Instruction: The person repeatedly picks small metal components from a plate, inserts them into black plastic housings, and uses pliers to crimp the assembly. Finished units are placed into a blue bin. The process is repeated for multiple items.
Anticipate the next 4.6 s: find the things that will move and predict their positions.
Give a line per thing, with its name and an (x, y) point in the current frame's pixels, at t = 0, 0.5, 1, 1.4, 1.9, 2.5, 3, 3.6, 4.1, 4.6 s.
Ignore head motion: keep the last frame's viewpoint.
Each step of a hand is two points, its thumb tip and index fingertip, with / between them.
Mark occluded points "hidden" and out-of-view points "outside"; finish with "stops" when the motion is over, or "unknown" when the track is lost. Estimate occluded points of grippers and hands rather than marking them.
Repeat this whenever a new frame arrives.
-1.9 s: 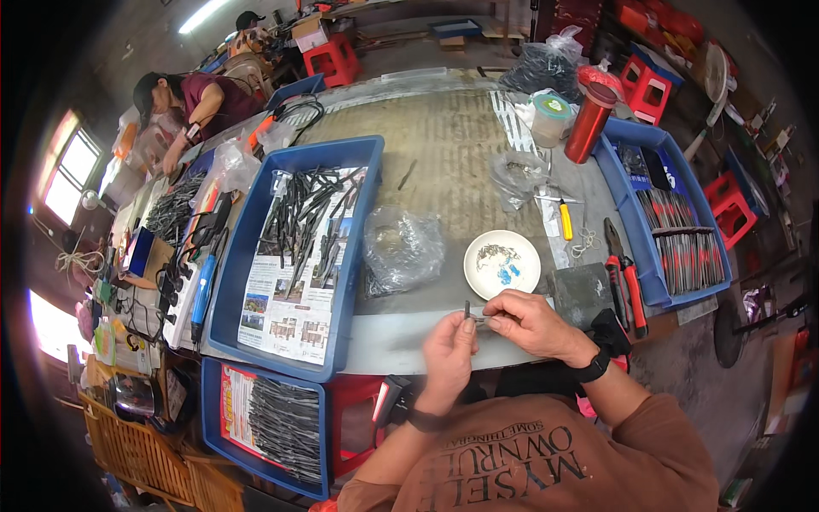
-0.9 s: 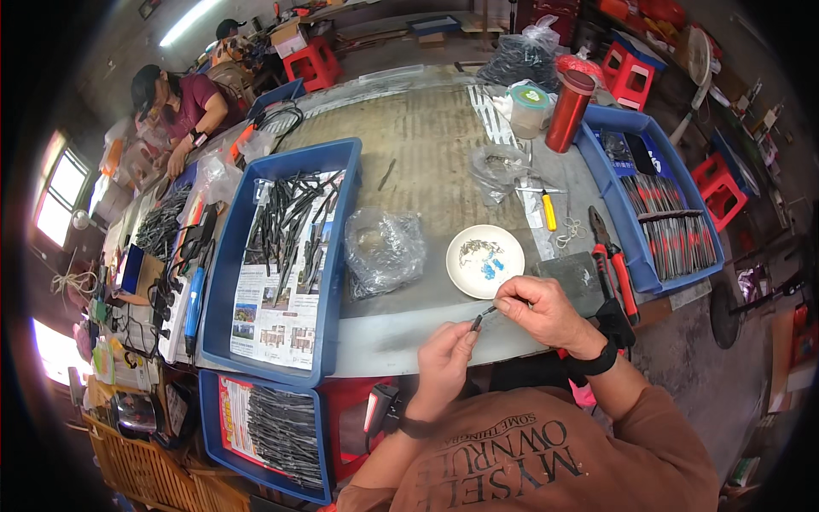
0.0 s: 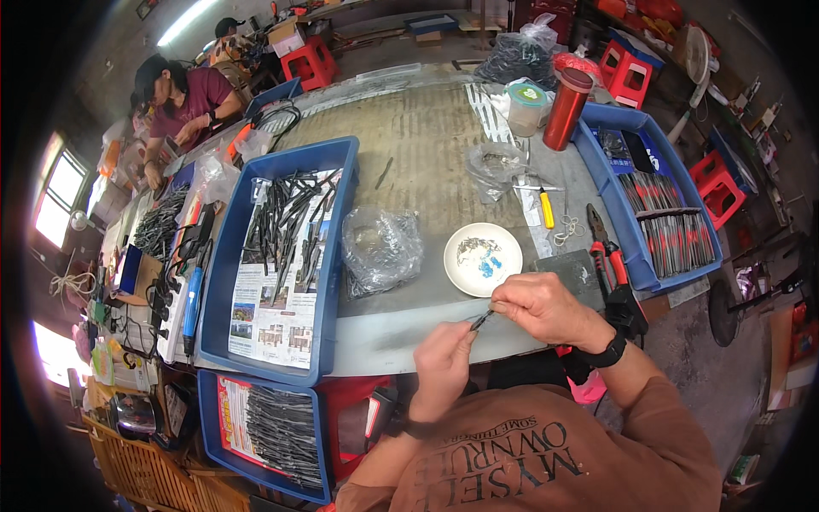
slim black plastic housing: (476, 325) (476, 330) (481, 330) (485, 327) (489, 333) (491, 318) (491, 312) (475, 300) (474, 311) (474, 313)
left hand: (471, 333)/(472, 326) (471, 336)/(471, 330) (477, 336)/(478, 330) (481, 335)/(483, 329) (485, 339)/(487, 333) (485, 329)/(487, 325) (485, 322)/(485, 318) (465, 318)/(469, 316) (465, 326)/(470, 323) (468, 325)/(473, 321)
right hand: (496, 310)/(499, 305) (495, 318)/(498, 311) (496, 317)/(498, 312) (503, 310)/(502, 304) (499, 319)/(502, 314) (506, 299)/(507, 296) (505, 296)/(505, 292) (536, 176)/(535, 170) (498, 162)/(498, 160) (492, 172)/(491, 173)

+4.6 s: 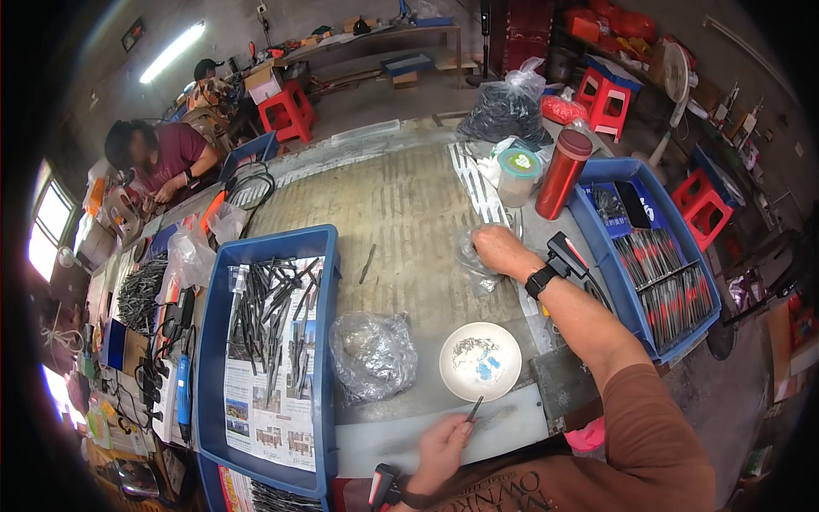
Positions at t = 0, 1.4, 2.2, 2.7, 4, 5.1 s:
slim black plastic housing: (473, 411) (471, 400) (468, 395) (478, 393) (477, 392) (485, 395)
left hand: (468, 425)/(472, 418) (464, 418)/(468, 415) (463, 412)/(466, 405) (472, 414)/(471, 400) (472, 415)/(469, 397) (479, 420)/(477, 403)
right hand: (483, 248)/(481, 249) (521, 315)/(519, 314) (519, 312)/(518, 311) (537, 321)/(538, 318) (491, 398)/(491, 395) (491, 399)/(482, 402)

